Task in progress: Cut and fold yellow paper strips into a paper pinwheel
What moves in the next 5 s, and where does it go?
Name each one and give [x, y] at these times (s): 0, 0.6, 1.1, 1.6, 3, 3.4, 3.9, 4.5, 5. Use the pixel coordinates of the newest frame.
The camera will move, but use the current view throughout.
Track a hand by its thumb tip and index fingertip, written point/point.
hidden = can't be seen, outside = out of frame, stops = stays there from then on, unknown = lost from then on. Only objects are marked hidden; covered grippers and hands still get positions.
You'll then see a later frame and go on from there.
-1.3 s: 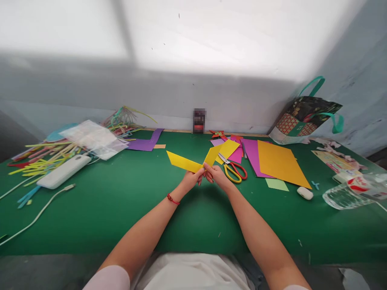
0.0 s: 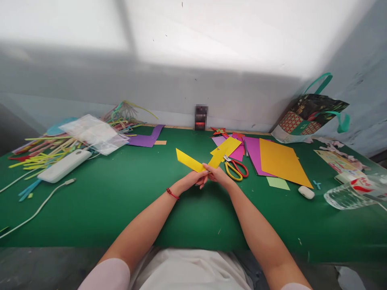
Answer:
right hand: [202, 164]/[212, 173] [205, 160]/[214, 174] [204, 162]/[210, 173] [209, 161]/[217, 172] [204, 165]/[214, 174] [206, 162]/[216, 174] [205, 162]/[215, 176] [206, 160]/[216, 176] [209, 156]/[218, 171]

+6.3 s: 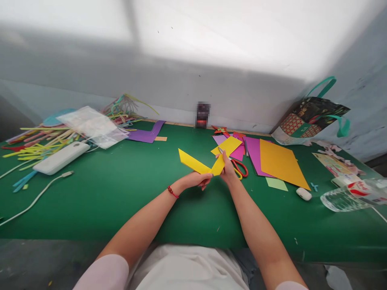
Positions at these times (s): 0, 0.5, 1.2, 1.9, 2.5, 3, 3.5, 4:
folded yellow paper strip: [207, 169] [209, 170] [210, 171] [203, 162] [208, 163] [209, 167] [199, 154] [202, 158]
left hand: [212, 175]/[204, 185] [213, 177]/[204, 186] [213, 179]/[204, 188] [210, 163]/[207, 173] [208, 167]/[210, 159] [206, 170]/[213, 166] [200, 155]/[203, 158] [201, 156]/[202, 161]
right hand: [225, 149]/[216, 159] [230, 147]/[220, 158] [235, 148]/[224, 158] [209, 156]/[212, 165] [214, 153]/[216, 160] [212, 156]/[214, 160] [213, 153]/[212, 156] [207, 159]/[210, 167]

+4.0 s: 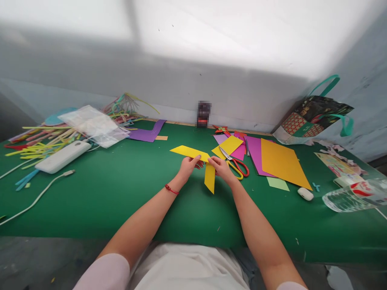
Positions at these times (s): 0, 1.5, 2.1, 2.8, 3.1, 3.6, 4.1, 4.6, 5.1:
folded yellow paper strip: [203, 157] [204, 161] [207, 163] [202, 137] [200, 133] [195, 139] [207, 151] [205, 148] [210, 150]
left hand: [202, 155]/[202, 160] [207, 161]/[212, 157] [206, 163]/[212, 156] [201, 136]/[202, 134] [197, 135]/[199, 130] [189, 133]/[193, 137] [209, 138]/[205, 146] [204, 141]/[204, 149] [210, 138]/[203, 144]
right hand: [207, 158]/[211, 166] [208, 158]/[206, 164] [209, 159]/[207, 165] [203, 131]/[204, 138] [199, 127]/[200, 134] [197, 133]/[197, 141] [208, 141]/[207, 144] [205, 141]/[207, 146] [208, 134]/[210, 141]

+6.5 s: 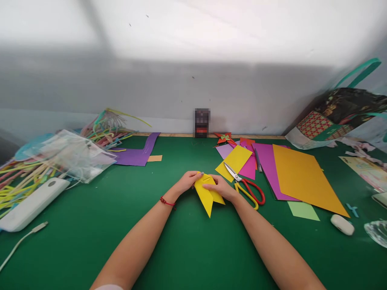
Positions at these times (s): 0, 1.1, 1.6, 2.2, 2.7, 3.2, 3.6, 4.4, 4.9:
folded yellow paper strip: [207, 193] [212, 199] [211, 197] [209, 189] [213, 185] [210, 170] [207, 178] [207, 178] [209, 181]
left hand: [205, 173]/[202, 182] [207, 177]/[200, 188] [207, 173]/[200, 186] [206, 171]/[204, 189] [208, 171]/[208, 185] [205, 160]/[207, 171] [203, 164]/[203, 176] [205, 164]/[202, 177] [208, 170]/[202, 181]
right hand: [204, 185]/[202, 183] [204, 187]/[201, 190] [203, 186]/[201, 187] [206, 175]/[205, 177] [207, 173]/[206, 175] [206, 159]/[206, 163] [204, 164]/[208, 171] [201, 161]/[206, 166] [203, 163]/[210, 170]

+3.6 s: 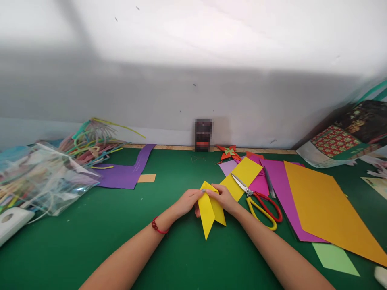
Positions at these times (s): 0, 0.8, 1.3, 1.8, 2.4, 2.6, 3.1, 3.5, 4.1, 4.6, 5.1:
folded yellow paper strip: [210, 208] [210, 209] [213, 213] [210, 210] [209, 212] [209, 210] [208, 210] [206, 210] [207, 198] [208, 198] [203, 199]
left hand: [206, 190]/[205, 203] [208, 190]/[204, 205] [211, 197]/[204, 210] [211, 199]/[208, 201] [209, 201]/[203, 202] [209, 194]/[206, 203] [210, 197]/[207, 202] [209, 203]/[208, 203] [209, 203]/[208, 197] [208, 199]/[209, 196] [201, 197]/[204, 184]
right hand: [206, 190]/[212, 197] [203, 186]/[208, 190] [206, 189]/[214, 197] [206, 185]/[214, 194] [205, 187]/[213, 195] [208, 185]/[214, 193] [208, 184]/[213, 193] [207, 185]/[214, 193] [213, 179]/[221, 189] [214, 180]/[218, 188] [210, 190]/[215, 198]

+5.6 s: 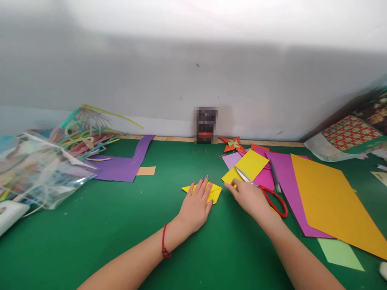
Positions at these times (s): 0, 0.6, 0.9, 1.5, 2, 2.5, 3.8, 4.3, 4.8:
red and yellow scissors: [259, 191] [258, 191] [256, 192] [230, 161] [226, 169] [221, 168] [223, 161] [211, 166] hidden
right hand: [228, 184]/[232, 190] [257, 196]/[261, 195] [255, 196]/[258, 189] [224, 160]/[225, 172] [216, 167]/[222, 177] [206, 170]/[215, 175] [212, 160]/[222, 167] [199, 166]/[209, 170] unknown

